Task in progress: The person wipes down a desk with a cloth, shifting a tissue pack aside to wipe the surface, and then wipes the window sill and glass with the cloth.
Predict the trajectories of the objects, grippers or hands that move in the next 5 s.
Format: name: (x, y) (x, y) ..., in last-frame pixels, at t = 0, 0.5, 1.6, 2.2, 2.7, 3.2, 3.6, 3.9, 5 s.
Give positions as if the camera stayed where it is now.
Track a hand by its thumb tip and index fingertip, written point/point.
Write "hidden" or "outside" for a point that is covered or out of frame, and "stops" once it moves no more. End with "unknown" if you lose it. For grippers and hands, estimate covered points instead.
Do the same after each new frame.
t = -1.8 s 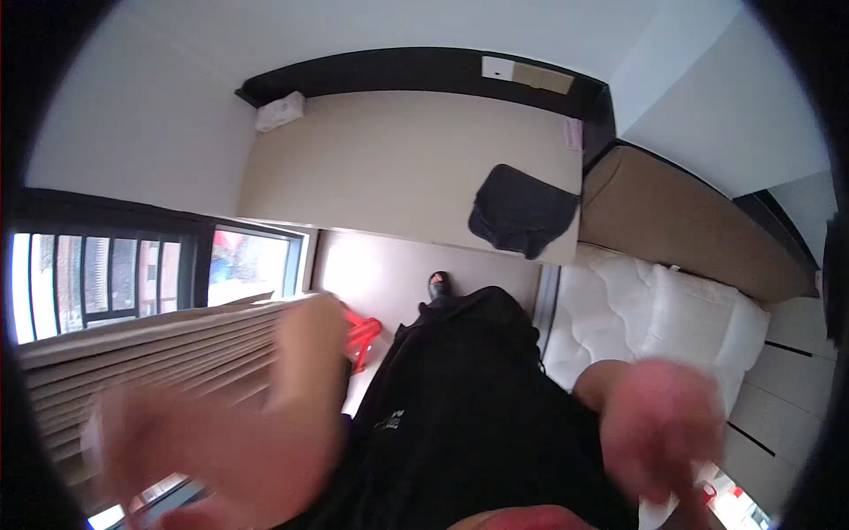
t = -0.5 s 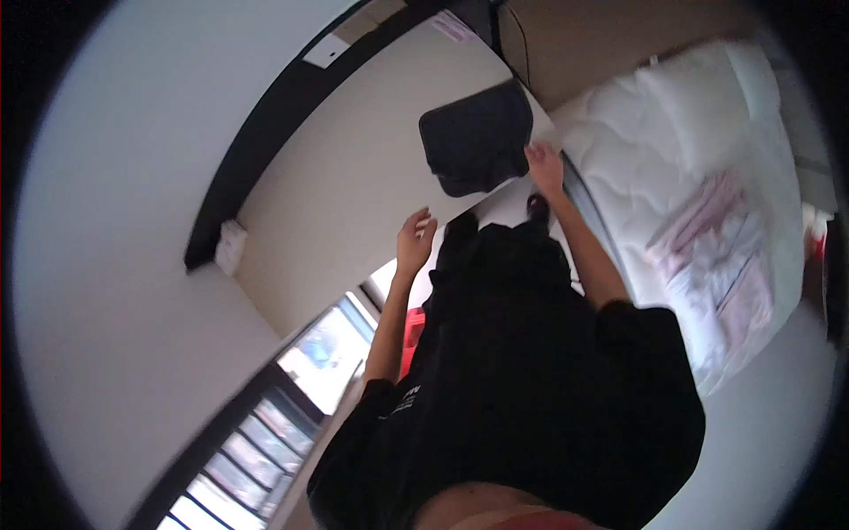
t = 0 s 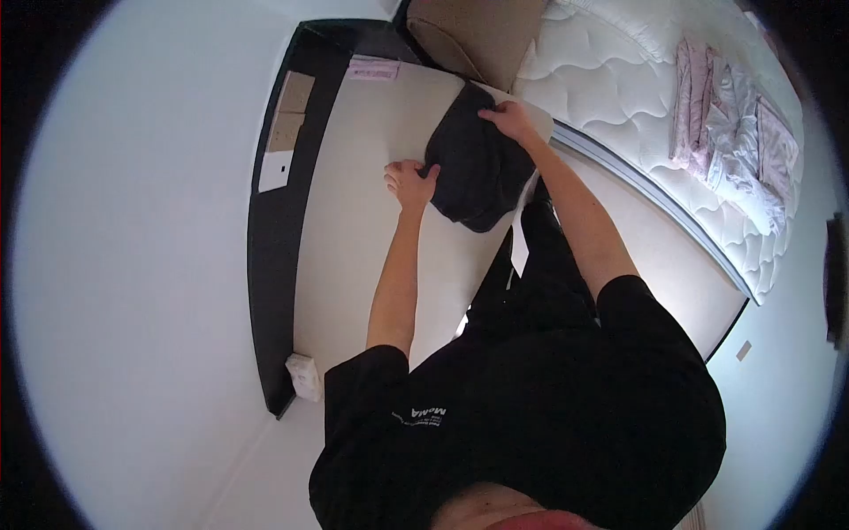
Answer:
dark gray cloth: (476, 158) (496, 176) (507, 129) (508, 130) (507, 128) (505, 176) (520, 136) (517, 135) (515, 130)
left hand: (428, 167)/(405, 165) (444, 139)/(439, 133) (527, 124)/(504, 99) (537, 112)/(518, 88) (547, 146)/(504, 105) (525, 215)/(512, 170) (550, 158)/(524, 122) (544, 157)/(525, 121) (545, 150)/(535, 113)
right hand: (482, 111)/(496, 110) (555, 172)/(553, 160) (521, 118)/(508, 108) (511, 123)/(498, 117) (532, 129)/(533, 124) (502, 197)/(515, 182) (520, 152)/(531, 139) (530, 148)/(533, 138) (522, 144)/(527, 132)

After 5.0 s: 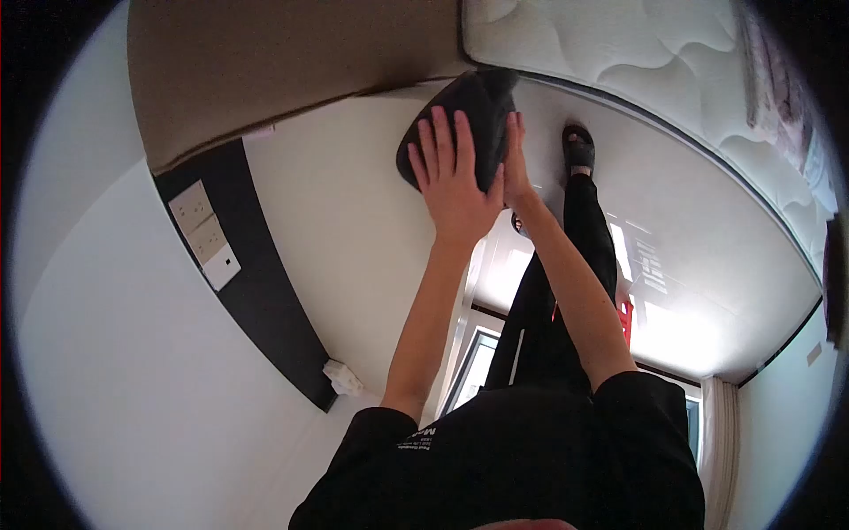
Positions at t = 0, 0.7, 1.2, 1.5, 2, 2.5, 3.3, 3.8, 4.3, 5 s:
dark gray cloth: (464, 126) (455, 313) (468, 189) (471, 172) (453, 322) (459, 320) (448, 327) (446, 344) (441, 384) (440, 374)
left hand: (501, 165)/(455, 112) (465, 332)/(441, 317) (486, 228)/(453, 183) (489, 214)/(454, 168) (462, 340)/(437, 325) (469, 339)/(436, 326) (461, 327)/(461, 296) (459, 335)/(460, 319) (445, 384)/(451, 365) (441, 361)/(450, 353)
right hand: (490, 137)/(502, 111) (464, 315)/(466, 295) (482, 187)/(490, 163) (496, 177)/(501, 157) (461, 312)/(474, 286) (463, 366)/(467, 358) (448, 344)/(416, 342) (444, 365)/(419, 364) (440, 400)/(420, 403) (441, 394)/(421, 400)

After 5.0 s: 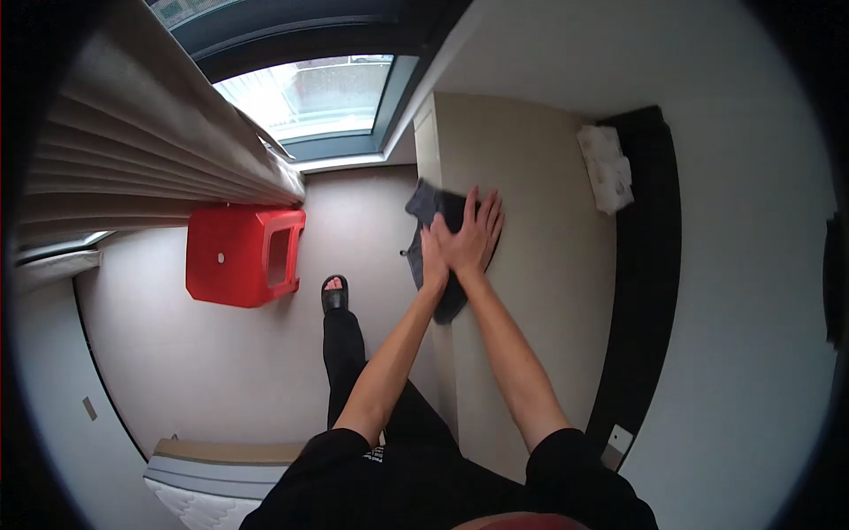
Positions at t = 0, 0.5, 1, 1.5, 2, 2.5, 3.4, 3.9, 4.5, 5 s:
dark gray cloth: (446, 232) (451, 290) (436, 160) (447, 306) (458, 408) (480, 454) (527, 447) (560, 441) (511, 473) (489, 478)
left hand: (444, 235)/(430, 221) (446, 277)/(431, 261) (433, 150)/(422, 150) (438, 294)/(433, 280) (445, 393)/(436, 397) (457, 431)/(463, 422) (527, 442)/(548, 428) (564, 439)/(579, 424) (507, 471)/(527, 460) (509, 462)/(525, 450)
right hand: (439, 219)/(477, 187) (441, 277)/(481, 245) (430, 133)/(471, 102) (446, 300)/(487, 271) (474, 411)/(493, 400) (506, 478)/(510, 474) (528, 448)/(539, 456) (565, 441)/(575, 448) (504, 479)/(516, 482) (489, 488)/(494, 497)

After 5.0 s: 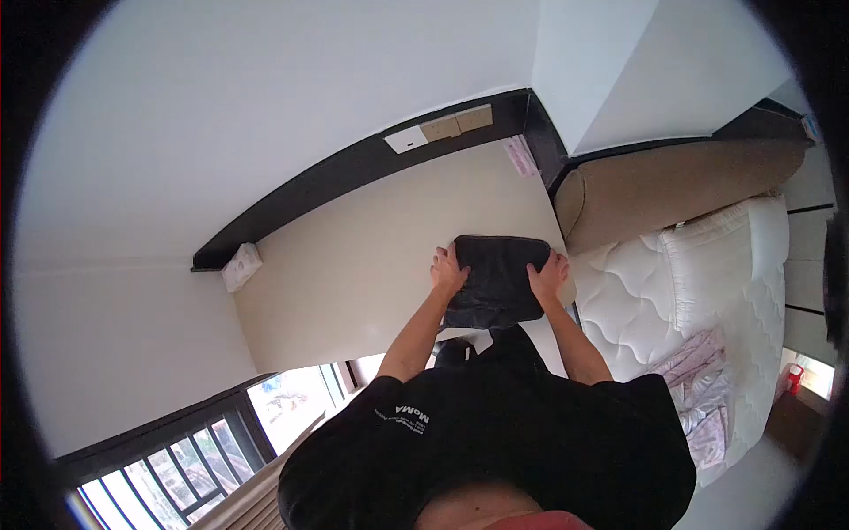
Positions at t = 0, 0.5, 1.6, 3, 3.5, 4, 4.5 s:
dark gray cloth: (499, 280) (506, 302) (534, 513) outside outside stops
left hand: (469, 266)/(457, 247) (472, 306)/(476, 298) (555, 508)/(558, 499) outside outside stops
right hand: (531, 264)/(553, 249) (534, 294)/(539, 289) (513, 521)/(511, 517) outside outside outside outside

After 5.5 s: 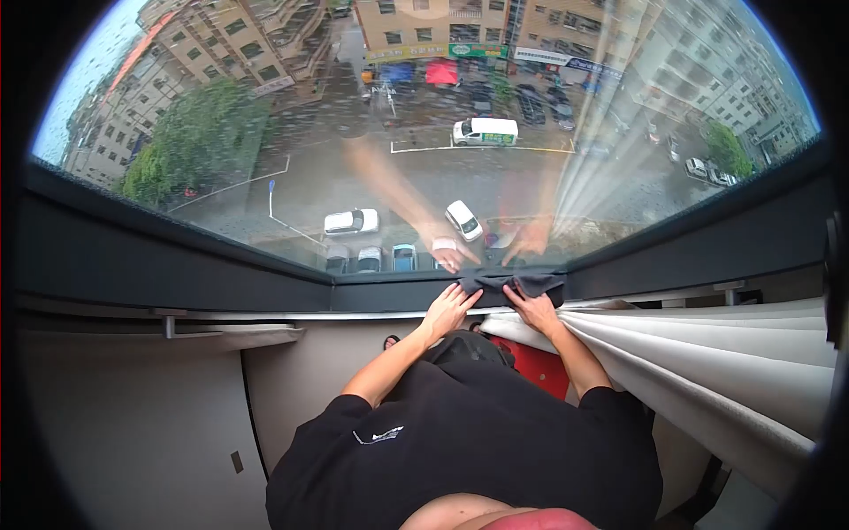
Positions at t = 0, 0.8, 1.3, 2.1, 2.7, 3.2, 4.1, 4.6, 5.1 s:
dark gray cloth: (511, 288) (397, 291) (442, 283) (334, 278) (304, 279) (513, 262) (295, 277) (347, 270) (529, 267)
left hand: (464, 312)/(479, 289) (379, 330)/(362, 302) (400, 322)/(400, 280) (299, 334)/(286, 278) (298, 328)/(274, 286) (462, 314)/(474, 266) (275, 334)/(259, 294) (330, 333)/(318, 294) (471, 316)/(491, 290)
right hand: (514, 308)/(503, 286) (401, 313)/(381, 294) (445, 310)/(424, 281) (362, 312)/(323, 269) (317, 307)/(287, 274) (517, 302)/(496, 260) (303, 313)/(270, 280) (352, 305)/(319, 274) (542, 302)/(531, 260)

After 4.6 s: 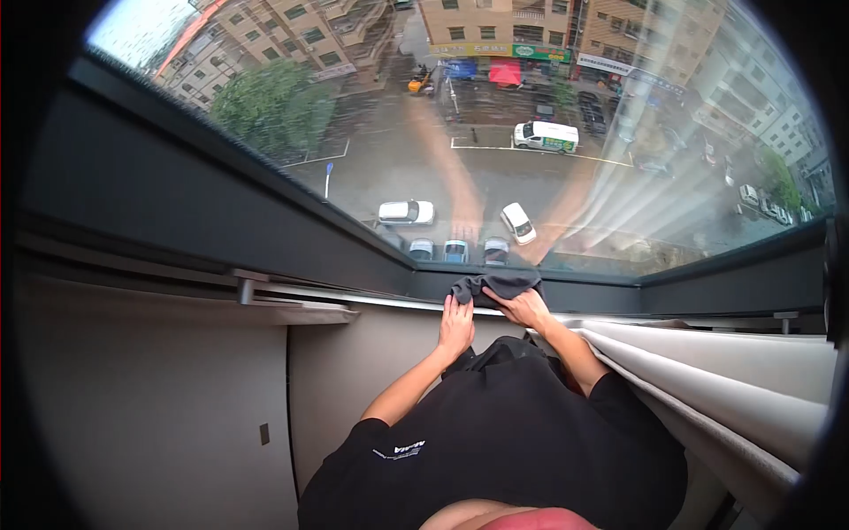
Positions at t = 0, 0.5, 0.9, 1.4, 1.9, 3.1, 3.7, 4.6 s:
dark gray cloth: (494, 285) (600, 296) (596, 299) (560, 307) hidden hidden (364, 258) (605, 274)
left hand: (471, 323)/(467, 297) (564, 321)/(577, 308) (567, 310)/(571, 302) (490, 359)/(494, 334) unknown
right hand: (497, 307)/(482, 287) (604, 318)/(602, 293) (618, 295)/(620, 286) (611, 285)/(621, 272) unknown

